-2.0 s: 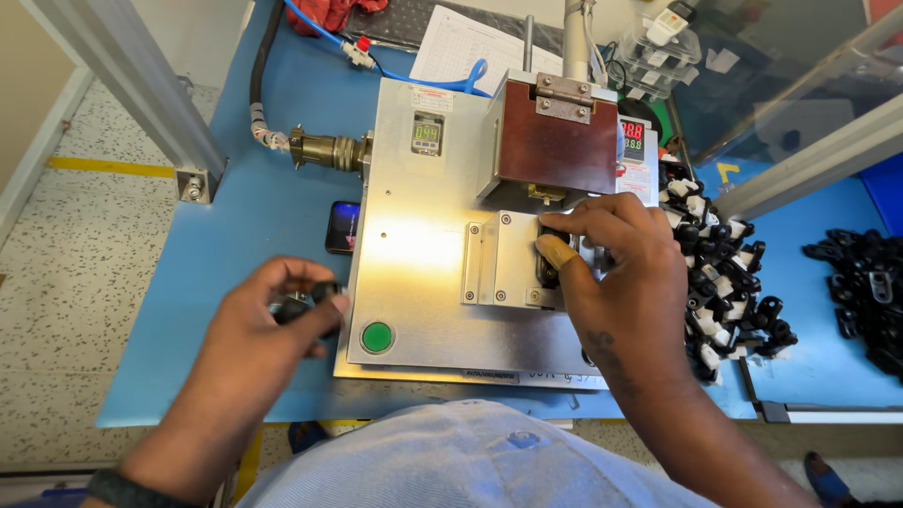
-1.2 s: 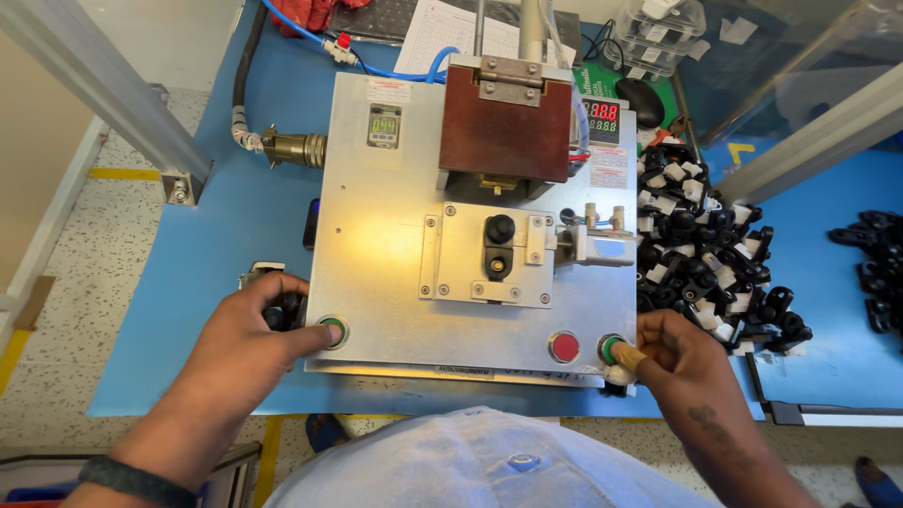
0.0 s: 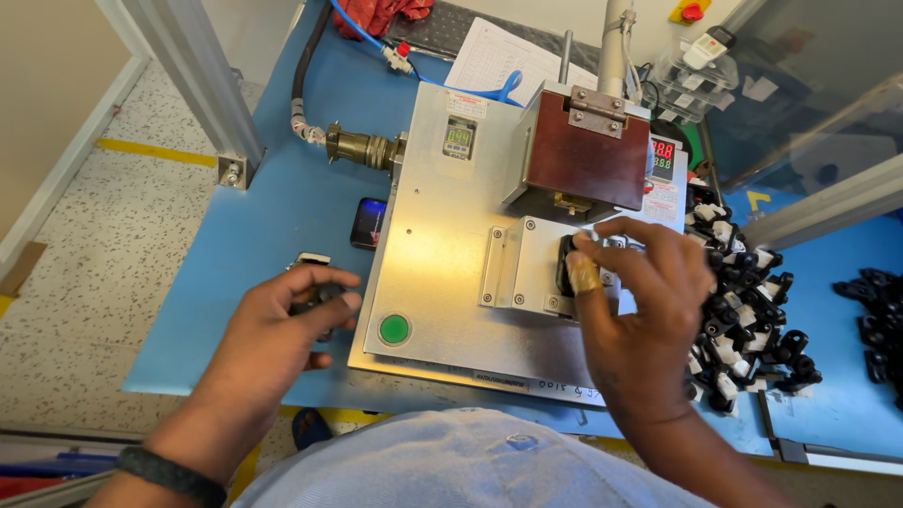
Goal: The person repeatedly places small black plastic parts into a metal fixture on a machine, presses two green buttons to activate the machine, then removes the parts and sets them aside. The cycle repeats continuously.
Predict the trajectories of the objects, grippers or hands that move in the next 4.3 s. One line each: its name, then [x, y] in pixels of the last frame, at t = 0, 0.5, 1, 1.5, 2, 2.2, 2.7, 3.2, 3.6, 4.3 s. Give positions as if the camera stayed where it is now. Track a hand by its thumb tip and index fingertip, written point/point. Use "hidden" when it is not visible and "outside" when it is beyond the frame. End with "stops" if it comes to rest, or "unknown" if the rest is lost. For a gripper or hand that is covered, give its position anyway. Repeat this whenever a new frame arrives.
small black plastic part: [319, 299] [347, 305] [355, 300] [355, 304] [363, 285] [475, 264] [571, 231] [317, 304] [326, 308] [334, 308]
small black plastic part: [569, 264] [576, 263] [574, 261] [574, 261] [574, 261] [574, 261] [574, 261] [342, 304] [350, 309] [352, 306]
small black plastic part: hidden hidden hidden hidden hidden [722, 337] [671, 273] [568, 262] stops
left hand: [355, 296]/[359, 299] [397, 316]/[381, 310] [409, 321]/[391, 308] [409, 325]/[383, 312] [409, 290]/[392, 286] [518, 273]/[500, 268] [599, 246]/[582, 229] [363, 303]/[353, 291] [394, 332]/[368, 323] [398, 329]/[372, 327]
right hand: [580, 255]/[583, 244] [585, 245]/[588, 233] [659, 384]/[658, 362] [647, 368]/[648, 361] [705, 338]/[720, 323] [717, 338]/[728, 321] [715, 293]/[724, 240] [570, 264]/[567, 233] [632, 302]/[666, 256] [655, 369]/[666, 348]

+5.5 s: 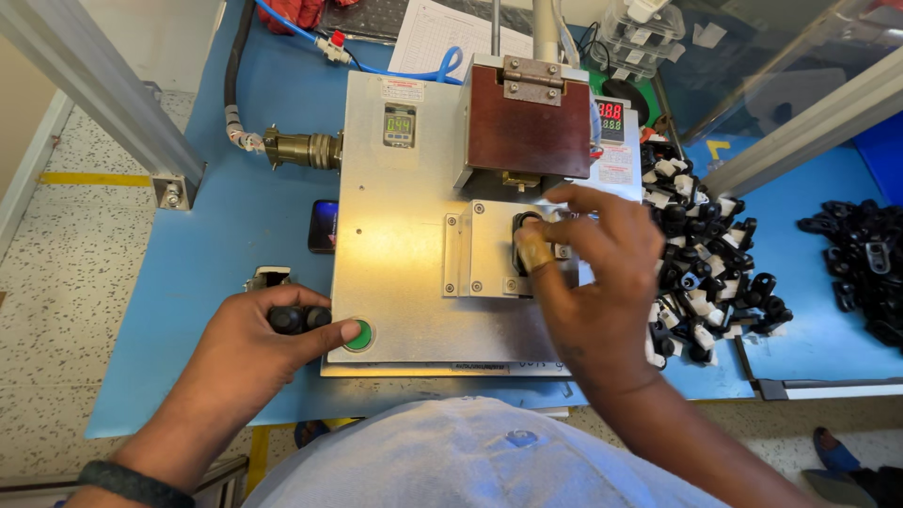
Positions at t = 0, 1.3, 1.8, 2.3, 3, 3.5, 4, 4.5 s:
small black plastic part: [286, 319] [289, 317] [293, 313] [291, 313] [449, 241] [500, 216] [256, 342] [277, 322]
small black plastic part: [317, 317] [312, 321] [314, 317] [306, 318] [450, 228] [515, 211] hidden hidden
small black plastic part: [525, 243] [518, 249] [518, 249] [518, 249] [518, 249] [518, 249] [303, 328] [303, 319]
small black plastic part: hidden hidden hidden hidden [669, 223] [573, 236] [526, 253] [511, 247]
left hand: [360, 327]/[337, 337] [360, 338]/[327, 331] [362, 335]/[332, 334] [360, 335]/[330, 334] [505, 245]/[481, 224] [545, 233]/[539, 203] [323, 332]/[312, 319] [359, 340]/[333, 322]
right hand: [527, 232]/[539, 234] [619, 338]/[624, 316] [613, 337]/[612, 331] [614, 340]/[608, 325] [679, 233]/[691, 216] [611, 251]/[597, 212] [533, 244]/[512, 213] [628, 317]/[647, 290]

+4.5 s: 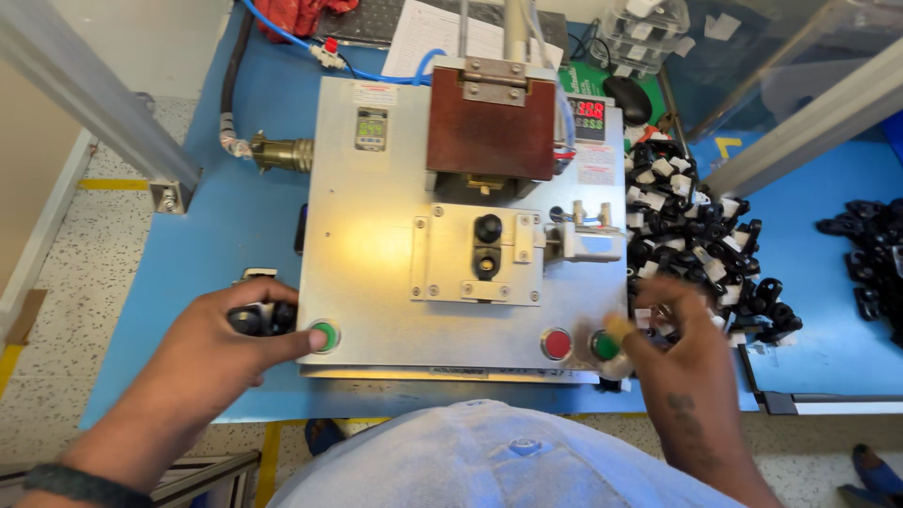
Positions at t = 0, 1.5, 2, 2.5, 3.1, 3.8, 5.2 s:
small black plastic part: [487, 246] [474, 249] [487, 249] [487, 249] [487, 249] [487, 249] [328, 211]
right hand: [605, 318]/[628, 290] [462, 248]/[463, 245] [528, 260]/[531, 247] [603, 346]/[603, 338] [608, 349]/[616, 343] [602, 344]/[605, 334] [486, 250]/[482, 221]

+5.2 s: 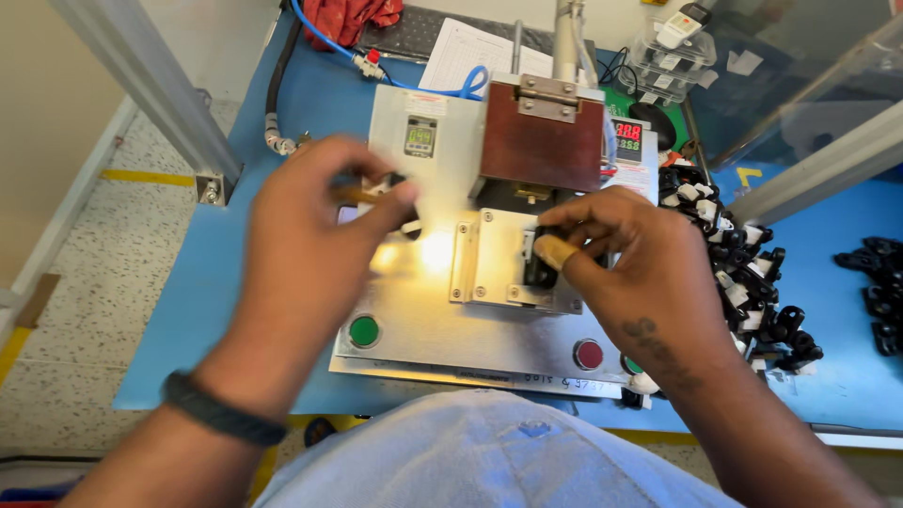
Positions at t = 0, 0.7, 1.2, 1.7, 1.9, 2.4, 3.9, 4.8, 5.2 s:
small black plastic part: [401, 205] [318, 323] [315, 322] [327, 335] [329, 331] [332, 328] [322, 325] [494, 234] [499, 246]
left hand: [417, 198]/[390, 185] [376, 329]/[370, 322] [379, 329]/[365, 320] [390, 351]/[367, 311] [384, 352]/[366, 310] [382, 354]/[369, 313] [383, 330]/[371, 320] [555, 246]/[530, 211] [542, 237]/[527, 224]
right hand: [550, 251]/[547, 224] [618, 300]/[657, 253] [636, 355]/[632, 351] [572, 275]/[592, 234] [535, 262]/[553, 230] [537, 247]/[543, 239] [637, 359]/[637, 350] [724, 257]/[722, 231] [592, 244]/[586, 226]

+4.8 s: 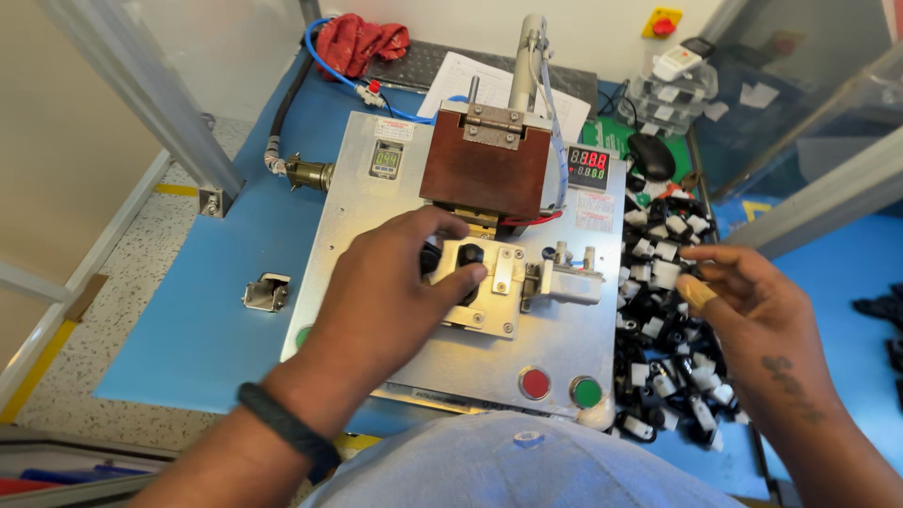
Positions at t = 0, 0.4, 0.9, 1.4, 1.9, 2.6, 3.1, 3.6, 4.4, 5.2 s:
small black plastic part: [429, 255] [415, 267] [214, 301] [257, 325] [259, 333] [187, 336] [249, 331] [250, 323] [258, 324] [317, 278]
small black plastic part: [468, 271] [464, 285] [273, 305] [285, 319] [284, 324] [243, 323] [297, 327] [291, 326] [280, 323] [328, 267]
small black plastic part: hidden [521, 282] [486, 283] [473, 277] [473, 277] [472, 279] [477, 282] [476, 282] [470, 275] [470, 275]
left hand: [476, 270]/[455, 234] [452, 259]/[440, 246] [266, 288]/[266, 279] [320, 337]/[312, 329] [323, 346]/[316, 339] [248, 329]/[251, 324] [300, 332]/[304, 331] [308, 343]/[302, 336] [320, 345]/[303, 336] [380, 288]/[347, 284]
right hand: [683, 294]/[683, 267] [509, 270]/[508, 251] [451, 263]/[460, 248] [557, 328]/[599, 287] [590, 398]/[591, 391] [444, 278]/[451, 262] [448, 265]/[454, 262] [460, 270]/[464, 269] [588, 392]/[591, 382] [698, 321]/[703, 296]

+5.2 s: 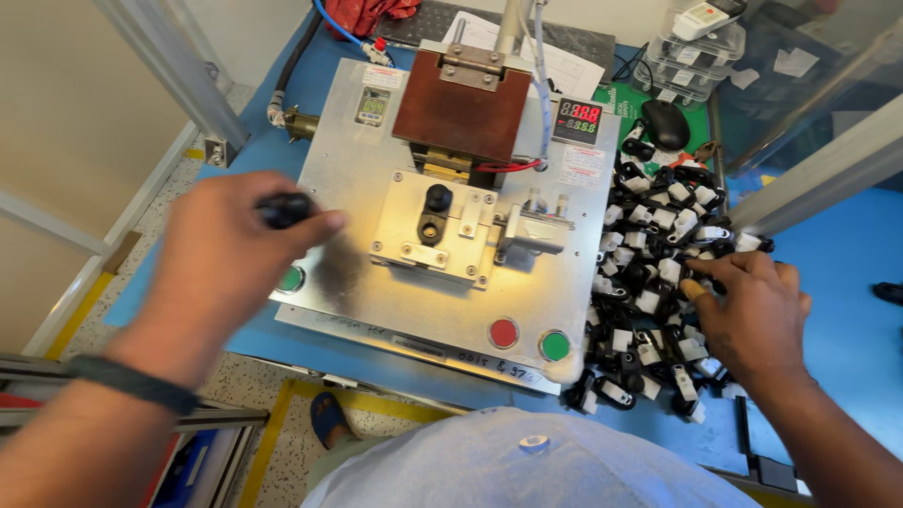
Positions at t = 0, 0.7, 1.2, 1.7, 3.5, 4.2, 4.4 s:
small black plastic part: [272, 210] [365, 164] hidden hidden hidden hidden hidden
small black plastic part: [296, 207] [383, 162] hidden hidden hidden hidden hidden
small black plastic part: [435, 214] [413, 208] [237, 273] [249, 265] hidden hidden hidden
small black plastic part: hidden [488, 218] [419, 221] [422, 222] [432, 225] [438, 228] [438, 228]
left hand: [337, 225]/[306, 220] [401, 184]/[381, 164] [248, 276]/[243, 263] [278, 280]/[264, 273] outside [278, 280]/[282, 270] [282, 282]/[287, 266]
right hand: [686, 289]/[694, 263] [488, 216]/[491, 184] [398, 208]/[397, 180] [491, 292]/[527, 242] [403, 201]/[410, 213] [538, 302]/[568, 286] [562, 373]/[575, 361]

